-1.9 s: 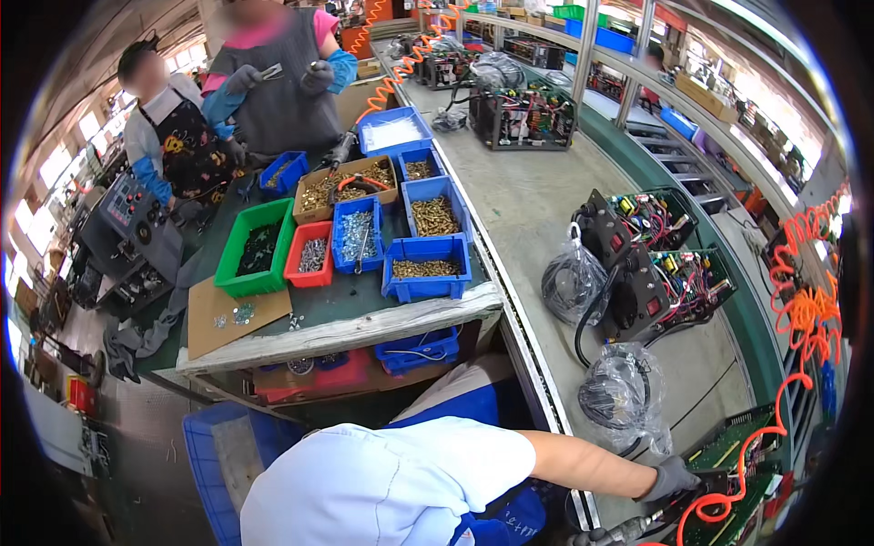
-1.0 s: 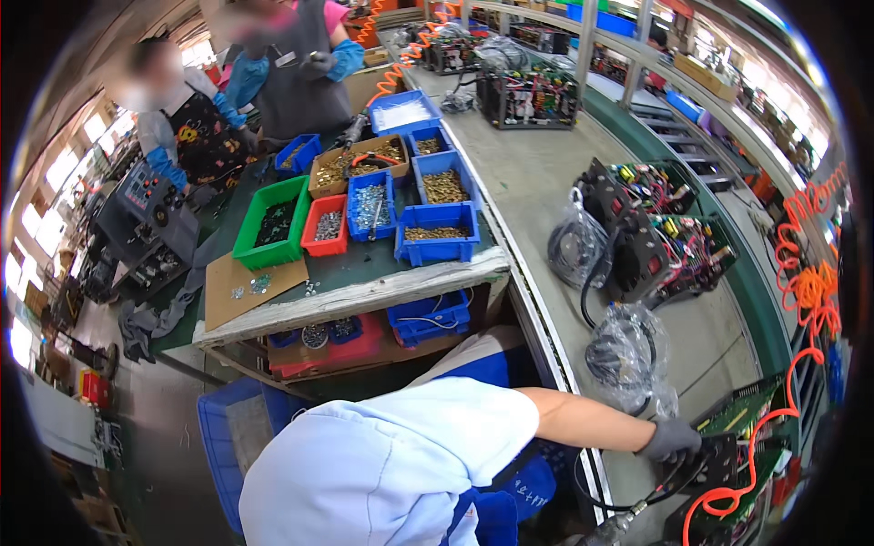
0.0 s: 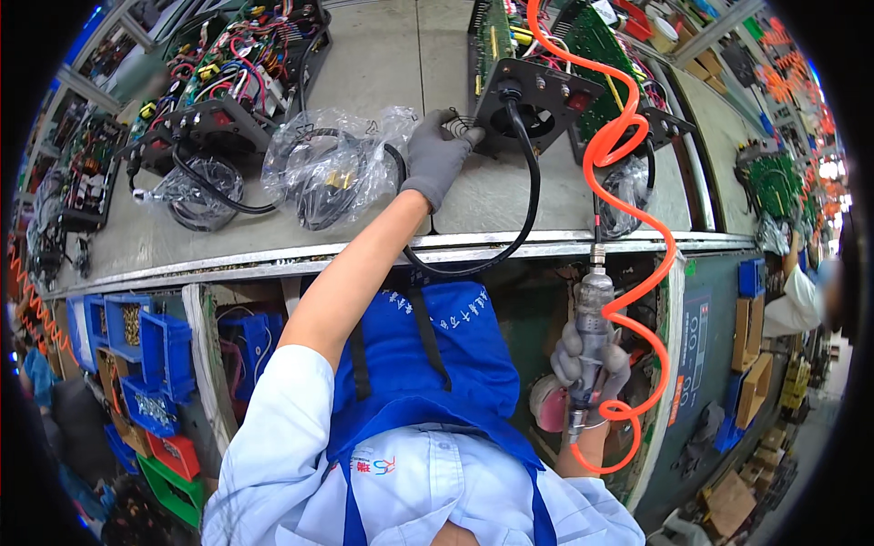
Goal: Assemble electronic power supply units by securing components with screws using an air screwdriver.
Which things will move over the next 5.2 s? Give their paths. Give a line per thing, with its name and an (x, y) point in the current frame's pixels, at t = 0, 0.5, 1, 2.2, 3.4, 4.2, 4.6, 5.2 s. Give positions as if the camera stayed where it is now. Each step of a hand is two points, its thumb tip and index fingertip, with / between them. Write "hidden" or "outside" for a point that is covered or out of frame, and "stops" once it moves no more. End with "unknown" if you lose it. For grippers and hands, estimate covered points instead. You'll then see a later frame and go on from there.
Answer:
air screwdriver with orange coiled hose: (590, 332) (596, 338) (535, 346) (380, 326) (458, 352) (513, 312) (515, 317) (535, 336)
round wire fan guard: (462, 131) (486, 173) stops
small black screws: hidden hidden hidden hidden hidden (452, 178) (456, 182) (481, 204)
left hand: (479, 132)/(456, 123) (476, 164)/(464, 157) (410, 190)/(422, 188) (167, 468)/(163, 464) (151, 315)/(158, 293) (447, 151)/(456, 174) (443, 161)/(454, 175) (473, 182)/(481, 197)
right hand: (614, 346)/(582, 306) (628, 363)/(569, 314) (574, 385)/(503, 340) (370, 367)/(330, 367) (477, 398)/(440, 359) (512, 355)/(496, 304) (528, 359)/(490, 315) (543, 378)/(514, 330)

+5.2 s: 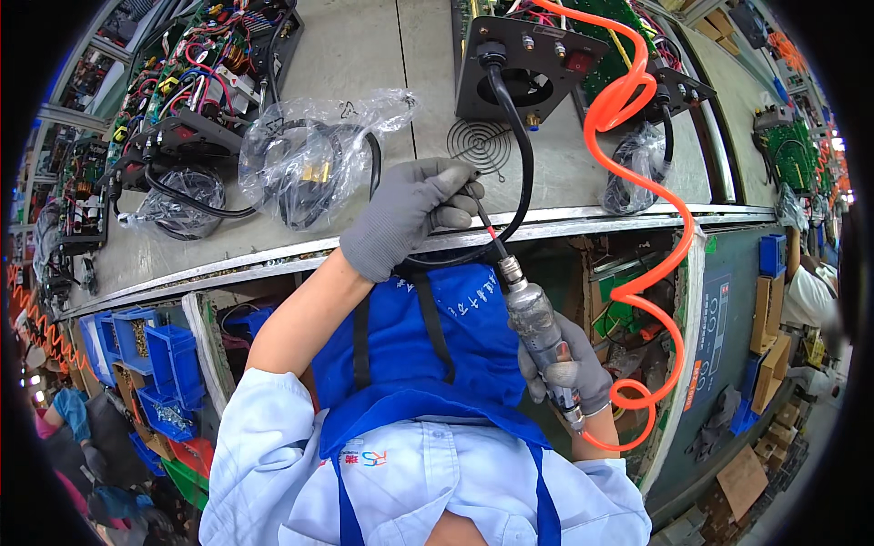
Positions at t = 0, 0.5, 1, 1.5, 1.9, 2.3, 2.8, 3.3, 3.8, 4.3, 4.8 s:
air screwdriver with orange coiled hose: (539, 332) (555, 318) (527, 312) (535, 314) (534, 293) (542, 275) (541, 276) (545, 272) (546, 266) (547, 245) (538, 249)
round wire fan guard: (479, 143) (478, 144) (477, 166) (487, 173) (485, 152) (481, 142) (484, 135) (499, 119) (506, 112) (518, 101) (526, 109)
left hand: (459, 162)/(472, 177) (480, 144)/(441, 129) (473, 169)/(442, 148) (473, 174)/(454, 166) (468, 162)/(452, 162) (466, 153)/(451, 154) (471, 147)/(461, 140) (484, 138)/(473, 133) (489, 130)/(478, 125) (503, 121)/(492, 112) (511, 120)/(504, 114)
right hand: (546, 381)/(518, 323) (556, 369)/(533, 305) (533, 369)/(512, 304) (535, 360)/(515, 303) (534, 337)/(515, 286) (549, 320)/(520, 266) (561, 322)/(518, 265) (574, 312)/(521, 255) (576, 306)/(519, 250) (567, 281)/(525, 232) (523, 288)/(530, 242)

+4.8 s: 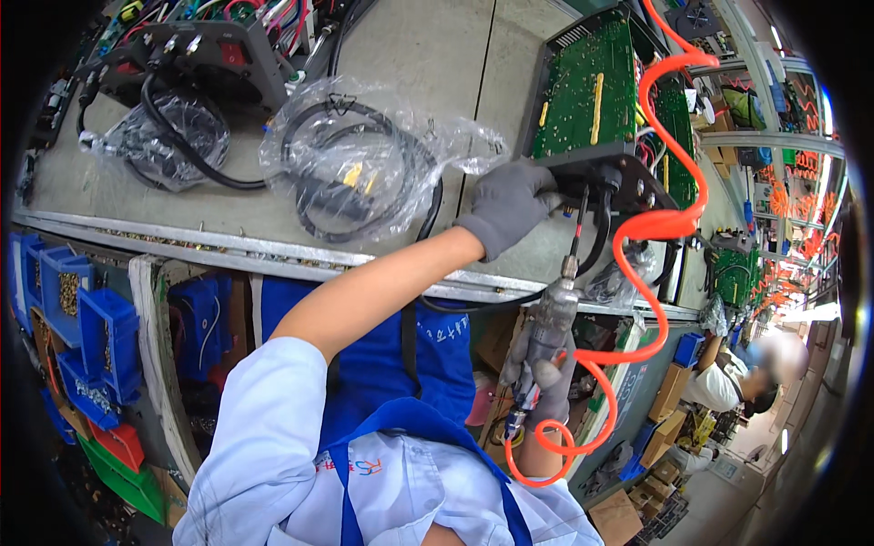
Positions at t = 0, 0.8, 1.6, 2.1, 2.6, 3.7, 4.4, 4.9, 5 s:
air screwdriver with orange coiled hose: (550, 332) hidden (542, 327) (556, 314) (515, 379) (518, 327) (513, 366) (506, 384) (506, 395)
black power supply unit with green circuit board: (594, 116) (595, 110) (612, 110) (615, 112) (609, 122) (616, 137) stops
round wire fan guard: (571, 198) hidden (543, 183) (535, 180) (543, 200) hidden (546, 225) (554, 247) (552, 259)
left hand: (556, 203)/(549, 192) (540, 227)/(542, 214) (570, 158)/(529, 176) (551, 150)/(528, 178) (557, 176)/(542, 199) (546, 202)/(550, 183) (559, 234)/(554, 213) (528, 260)/(534, 240) (531, 274)/(535, 254)

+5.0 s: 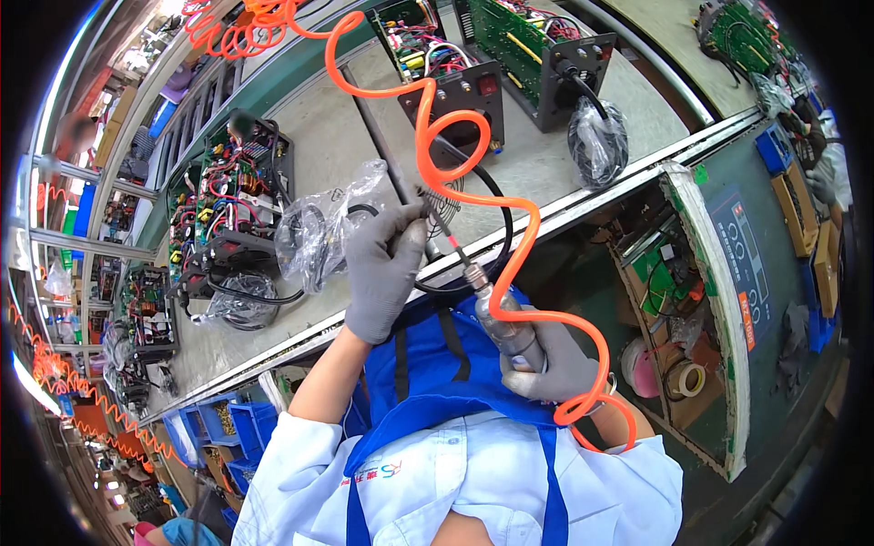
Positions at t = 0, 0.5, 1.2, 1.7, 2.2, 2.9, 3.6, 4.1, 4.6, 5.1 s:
air screwdriver with orange coiled hose: (509, 329) (505, 352) (562, 231) (562, 221) (575, 231) (573, 240) (569, 245) (559, 240) (557, 240) (542, 226)
black power supply unit with green circuit board: (437, 79) (437, 79) (437, 79) (437, 79) (437, 79) (437, 79) (436, 85) (428, 91) (427, 100) (432, 105)
round wire fan guard: (437, 202) (449, 203) (542, 121) (507, 118) (510, 122) (508, 126) (524, 127) (518, 127) (515, 133) (511, 124)
left hand: (420, 225)/(420, 211) (413, 234)/(416, 223) (513, 162)/(508, 148) (446, 208)/(446, 196) (472, 209)/(481, 188) (487, 188)/(477, 171) (448, 125)/(450, 132) (435, 129)/(451, 133) (433, 127)/(450, 132) (453, 130)/(463, 132)
right hand: (513, 378)/(500, 325) (511, 405)/(495, 343) (558, 274)/(552, 242) (561, 256)/(550, 230) (575, 252)/(562, 230) (570, 263)/(558, 234) (563, 281)/(555, 240) (551, 279)/(548, 236) (551, 279)/(547, 238) (535, 268)/(533, 228)

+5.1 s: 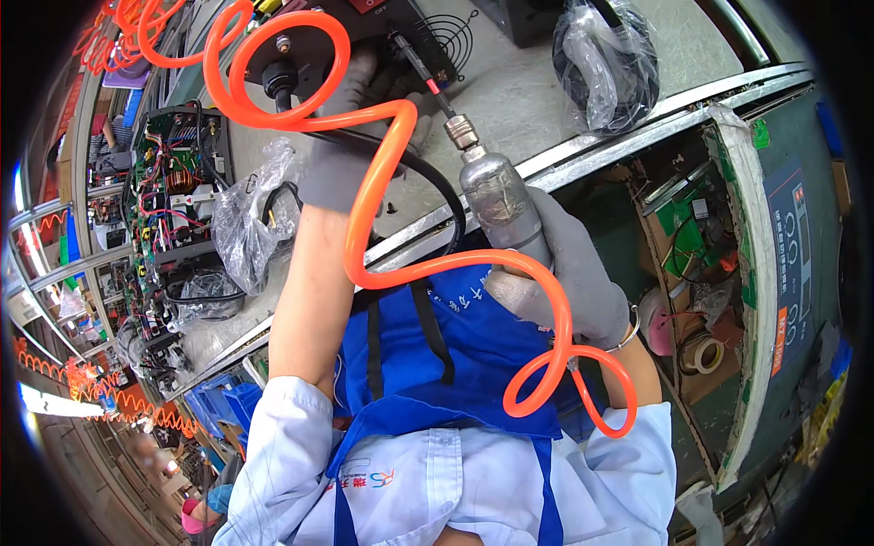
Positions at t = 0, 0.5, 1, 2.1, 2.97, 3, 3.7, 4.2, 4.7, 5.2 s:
air screwdriver with orange coiled hose: (504, 212) (497, 210) (492, 219) (477, 228) (507, 245) (505, 243) (478, 220) (481, 217) (511, 208) (605, 285)
black power supply unit with green circuit board: (335, 41) (336, 44) (340, 24) stops
round wire fan guard: (440, 46) (411, 58) (360, 66) (419, 72) (373, 72) (373, 72) (373, 69) (379, 63) (401, 63) (393, 51)
left hand: (372, 66)/(394, 63) (399, 97)/(393, 101) (341, 99)/(324, 90) (404, 101)/(405, 100) (399, 114)/(400, 104) (397, 113)/(398, 102) (384, 98)/(391, 85) (384, 86)/(407, 81) (403, 88)/(413, 79) (445, 142)/(443, 132)
right hand: (482, 291)/(493, 208) (473, 273)/(486, 215) (474, 276)/(476, 228) (464, 286)/(461, 243) (480, 308)/(489, 254) (479, 304)/(487, 250) (461, 270)/(464, 229) (469, 244)/(455, 230) (507, 236)/(483, 226) (675, 294)/(563, 269)

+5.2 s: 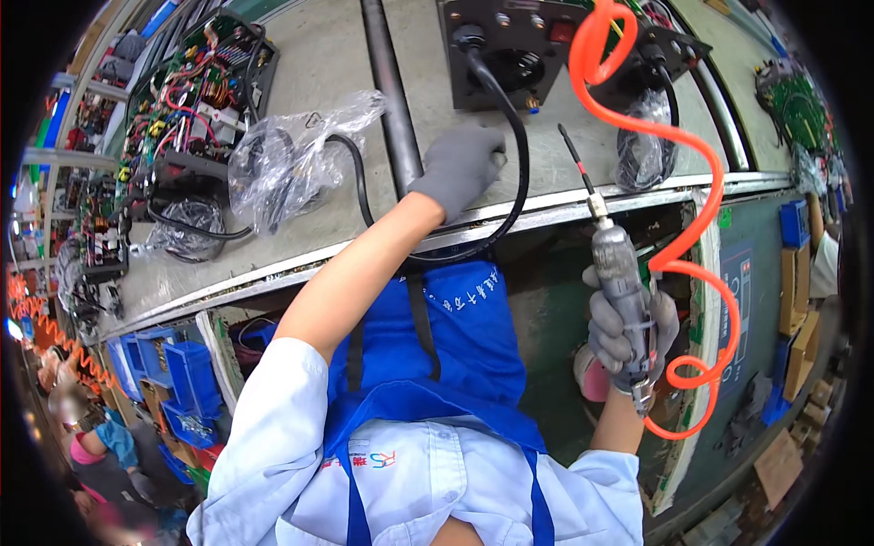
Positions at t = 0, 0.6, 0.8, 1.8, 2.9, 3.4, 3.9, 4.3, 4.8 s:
air screwdriver with orange coiled hose: (623, 284) (552, 290) (546, 291) (518, 232) (511, 225) (523, 250) (521, 281) stops
black power supply unit with green circuit board: (505, 44) (505, 44) (505, 44) (484, 31) (474, 34) stops
round wire fan guard: (508, 71) (508, 71) (508, 71) (504, 72) (493, 73) (478, 76) stops
left hand: (495, 157)/(493, 149) (442, 117)/(455, 109) (437, 110)/(453, 107) (494, 69)/(461, 49) (495, 67)/(468, 53) (461, 98)/(459, 86) (451, 116)/(457, 113) (438, 114)/(450, 107) (446, 112)/(458, 119)
right hand: (671, 292)/(590, 271) (596, 328)/(528, 286) (590, 322)/(525, 279) (538, 245)/(511, 244) (540, 228)/(490, 208) (559, 244)/(502, 228) (546, 287)/(503, 267) (535, 278)/(500, 267) (561, 273)/(498, 269)

